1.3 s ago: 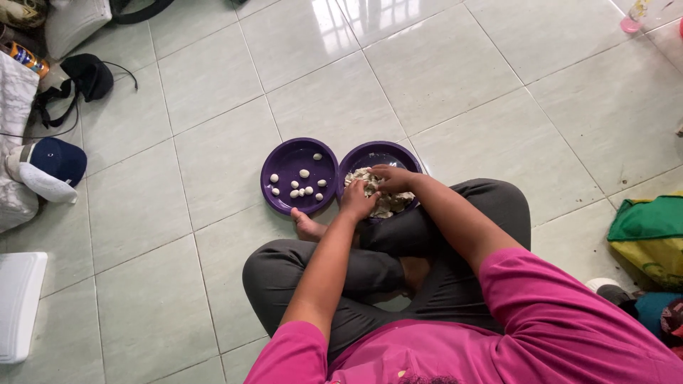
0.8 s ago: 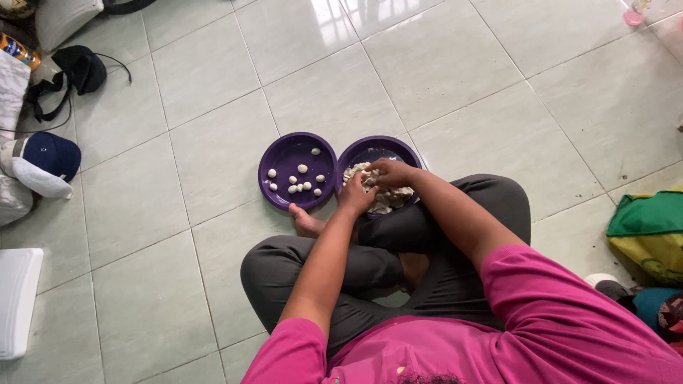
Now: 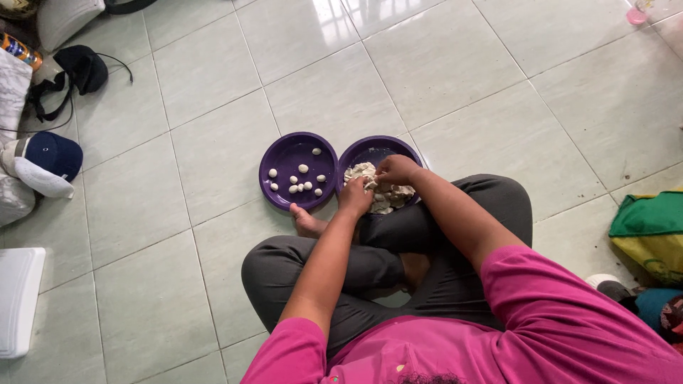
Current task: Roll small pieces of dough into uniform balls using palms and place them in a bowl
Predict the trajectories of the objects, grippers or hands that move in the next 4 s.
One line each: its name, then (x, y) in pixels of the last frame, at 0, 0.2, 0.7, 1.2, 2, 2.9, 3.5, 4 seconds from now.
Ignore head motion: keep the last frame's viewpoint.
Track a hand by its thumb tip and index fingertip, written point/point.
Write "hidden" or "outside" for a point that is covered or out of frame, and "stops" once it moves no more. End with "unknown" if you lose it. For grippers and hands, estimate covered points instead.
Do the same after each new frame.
small piece of pale dough: hidden hidden (374, 184) (371, 183) (377, 153) (376, 157) (363, 168) (357, 171)
left hand: (370, 190)/(367, 181) (370, 190)/(368, 182) (373, 187)/(372, 183) (370, 186)/(370, 177) (360, 170)/(358, 159) (376, 179)/(370, 166) (368, 168)/(366, 169) (357, 175)/(357, 176)
right hand: (375, 180)/(376, 176) (375, 181)/(374, 176) (374, 190)/(373, 181) (377, 192)/(376, 181) (374, 155)/(370, 150) (370, 166)/(369, 156) (361, 166)/(361, 166) (354, 182)/(350, 166)

